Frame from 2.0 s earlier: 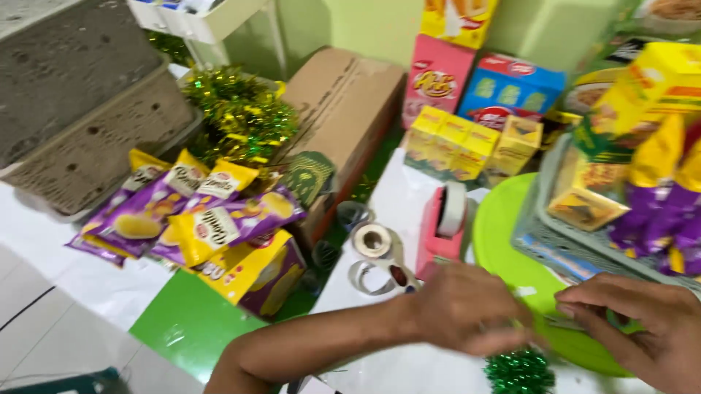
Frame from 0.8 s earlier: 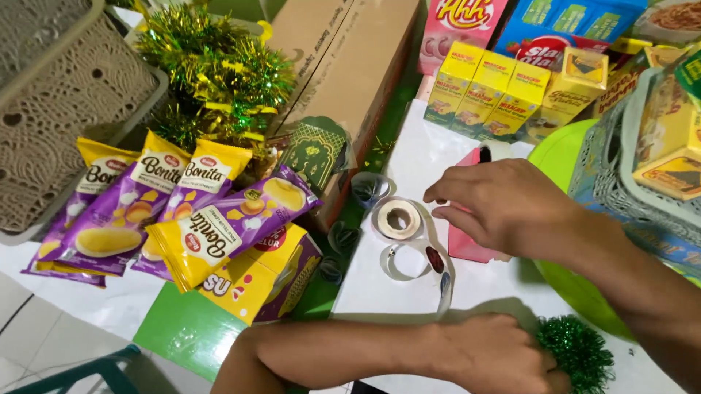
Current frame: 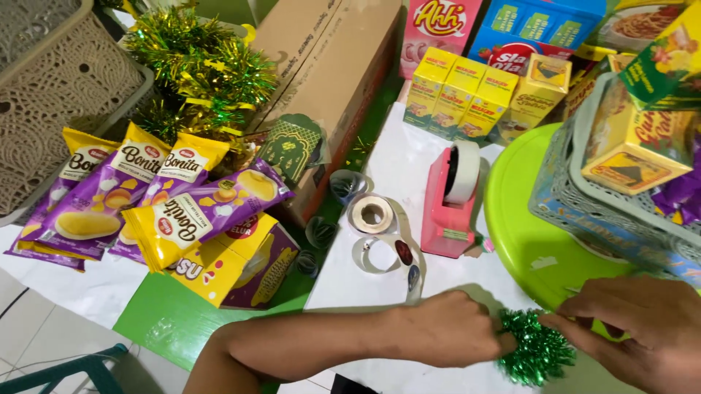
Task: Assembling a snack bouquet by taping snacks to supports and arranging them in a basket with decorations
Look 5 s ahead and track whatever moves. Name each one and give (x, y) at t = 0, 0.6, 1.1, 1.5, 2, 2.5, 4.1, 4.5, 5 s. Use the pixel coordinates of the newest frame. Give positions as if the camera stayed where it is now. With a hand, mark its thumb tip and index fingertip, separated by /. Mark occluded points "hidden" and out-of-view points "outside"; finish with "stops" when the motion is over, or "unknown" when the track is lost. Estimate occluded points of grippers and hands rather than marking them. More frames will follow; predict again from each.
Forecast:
green tinsel pom-pom: (533, 346) (511, 328) (504, 322) outside hidden hidden hidden hidden hidden
left hand: (480, 341)/(487, 339) (500, 307)/(525, 299) (479, 327)/(511, 306) outside unknown
right hand: (542, 323)/(560, 317) (526, 331)/(535, 306) (504, 358)/(509, 325) outside unknown

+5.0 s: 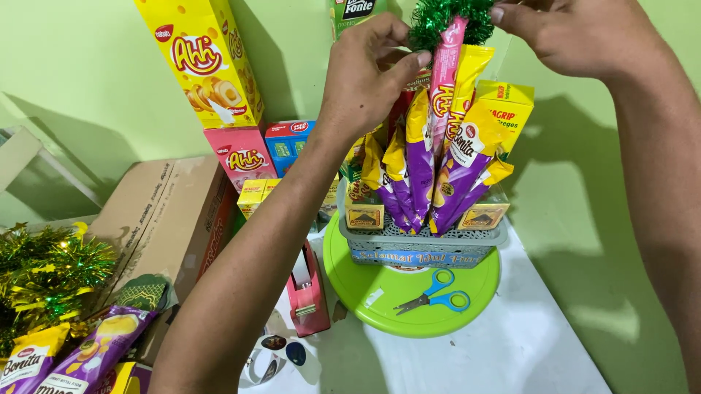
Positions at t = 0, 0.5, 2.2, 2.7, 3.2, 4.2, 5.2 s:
green tinsel pom-pom: (451, 20) (449, 12) (446, 21) (448, 24) outside (415, 234) outside
left hand: (427, 52)/(401, 53) (443, 38)/outside (419, 35)/(422, 1) (412, 52)/(404, 2) outside (392, 229)/(389, 195) outside
right hand: (495, 9)/(504, 14) (506, 0)/(491, 17) (491, 1)/(532, 15) (491, 7)/(493, 21) outside (441, 250)/(428, 195) outside

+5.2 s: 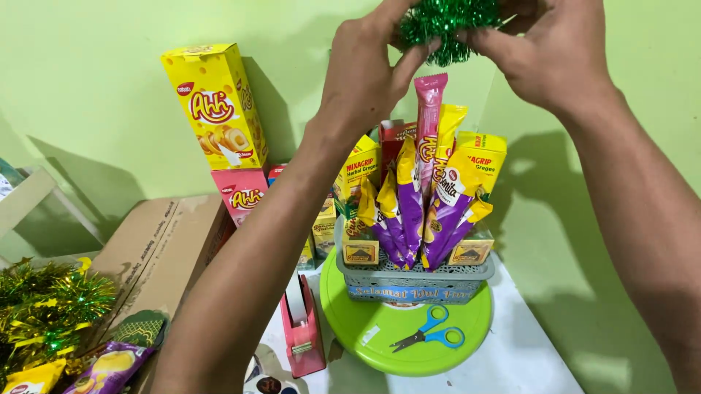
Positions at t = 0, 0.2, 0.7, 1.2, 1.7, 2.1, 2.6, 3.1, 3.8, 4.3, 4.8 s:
green tinsel pom-pom: (449, 24) (435, 29) (434, 70) (432, 74) (432, 72) (429, 79) (427, 76) (424, 82) (429, 73) (427, 74) (413, 53)
left hand: (434, 43)/(431, 9) (415, 46)/(414, 16) (406, 97)/(409, 67) (421, 94)/(413, 68) (413, 96)/(420, 60) (417, 98)/(410, 60) (410, 100)/(403, 64) (408, 102)/(411, 64) (415, 85)/(413, 57) (415, 95)/(407, 53) (396, 54)/(379, 27)
right hand: (458, 31)/(473, 7) (447, 39)/(454, 17) (450, 81)/(456, 55) (452, 89)/(463, 78) (456, 89)/(469, 58) (455, 85)/(457, 68) (461, 92)/(458, 64) (461, 96)/(464, 86) (447, 68)/(446, 50) (449, 66)/(445, 50) (448, 54)/(474, 44)

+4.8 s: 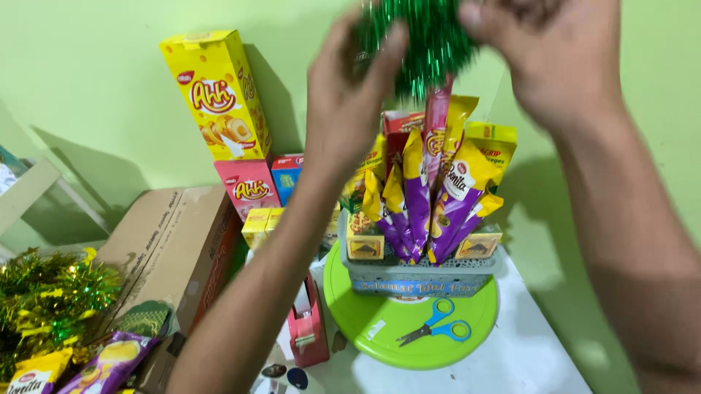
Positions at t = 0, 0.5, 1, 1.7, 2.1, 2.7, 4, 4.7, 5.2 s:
green tinsel pom-pom: (421, 39) (377, 299) (405, 265) (460, 146) (445, 32) (441, 59) (435, 71) (439, 68) (441, 65)
left hand: (402, 40)/(384, 11) (370, 299)/(359, 272) (394, 255)/(383, 227) (423, 156)/(401, 76) (403, 49)/(412, 20) (421, 88)/(424, 37) (416, 90)/(410, 69) (413, 94)/(416, 51) (426, 91)/(408, 36)
right hand: (459, 40)/(488, 29) (409, 292)/(408, 262) (430, 274)/(435, 243) (474, 138)/(488, 108) (483, 44)/(486, 25) (473, 65)/(462, 43) (459, 74)/(464, 54) (466, 37)/(450, 40) (456, 42)/(442, 49)

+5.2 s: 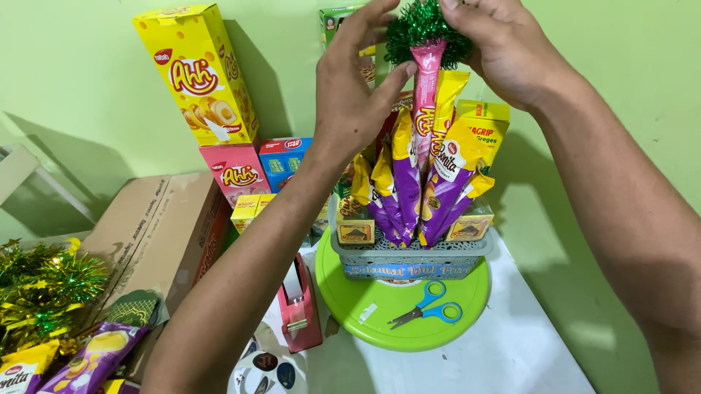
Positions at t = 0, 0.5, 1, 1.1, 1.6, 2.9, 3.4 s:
left hand: (412, 63)/outside (409, 54)/outside (405, 58)/outside (410, 55)/outside (403, 67)/(392, 45) (408, 65)/(420, 13) (416, 80)/outside
right hand: (443, 6)/(428, 15) (440, 6)/(418, 18) (450, 0)/(426, 13) outside outside (454, 26)/(437, 24) (464, 2)/(441, 9)

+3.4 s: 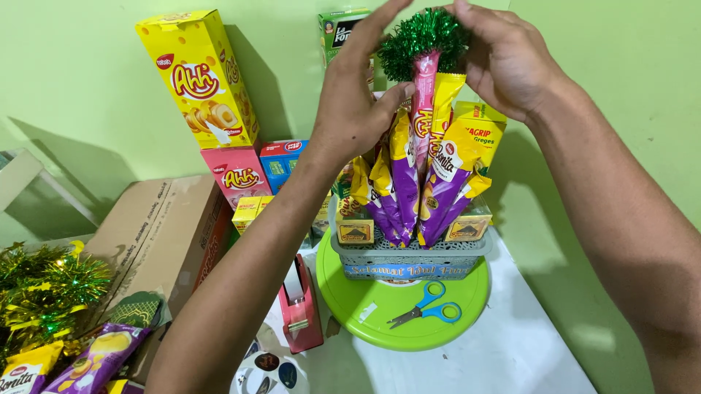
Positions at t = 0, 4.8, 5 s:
green tinsel pom-pom: (424, 43) (385, 80) (385, 80)

